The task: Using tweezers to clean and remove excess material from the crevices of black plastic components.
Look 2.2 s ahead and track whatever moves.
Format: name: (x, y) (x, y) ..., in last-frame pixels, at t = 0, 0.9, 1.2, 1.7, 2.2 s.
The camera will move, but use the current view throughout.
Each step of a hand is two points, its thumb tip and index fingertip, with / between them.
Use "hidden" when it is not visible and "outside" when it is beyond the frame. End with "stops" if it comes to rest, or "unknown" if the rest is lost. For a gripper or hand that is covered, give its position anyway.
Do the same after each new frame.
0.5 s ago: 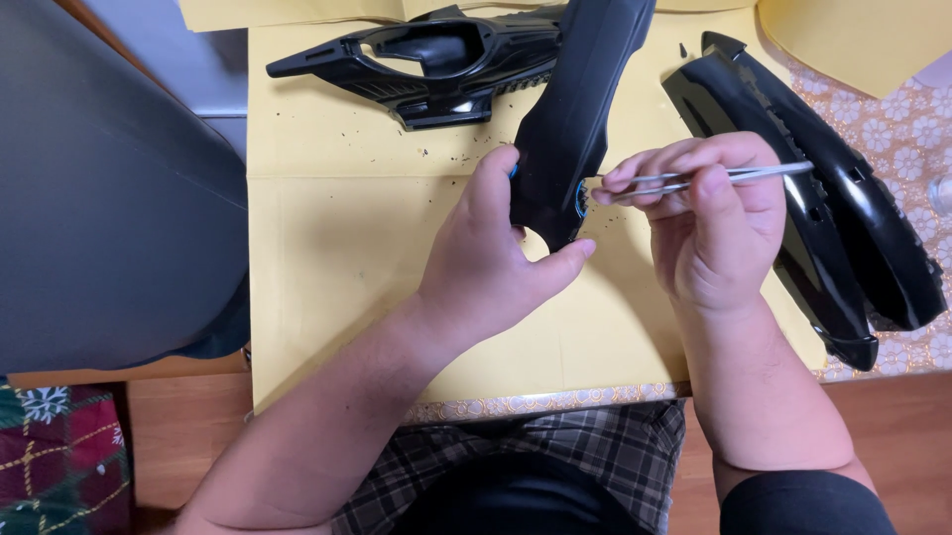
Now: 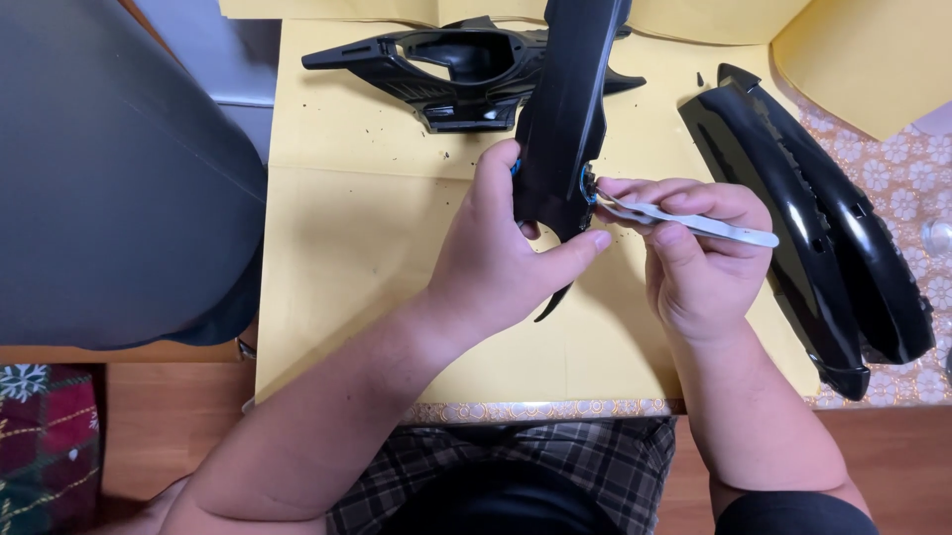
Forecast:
long black plastic part with blue rings: (564, 126) (560, 133) (562, 134) (563, 135) (587, 116)
silver tweezers: (687, 223) (682, 230) (684, 227) (687, 227) (758, 226)
left hand: (603, 236)/(539, 158) (601, 235)/(548, 171) (601, 238)/(550, 176) (602, 238)/(548, 174) (593, 244)/(527, 155)
right hand: (666, 226)/(670, 207) (657, 234)/(662, 215) (657, 230)/(664, 211) (660, 231)/(666, 209) (755, 208)/(715, 205)

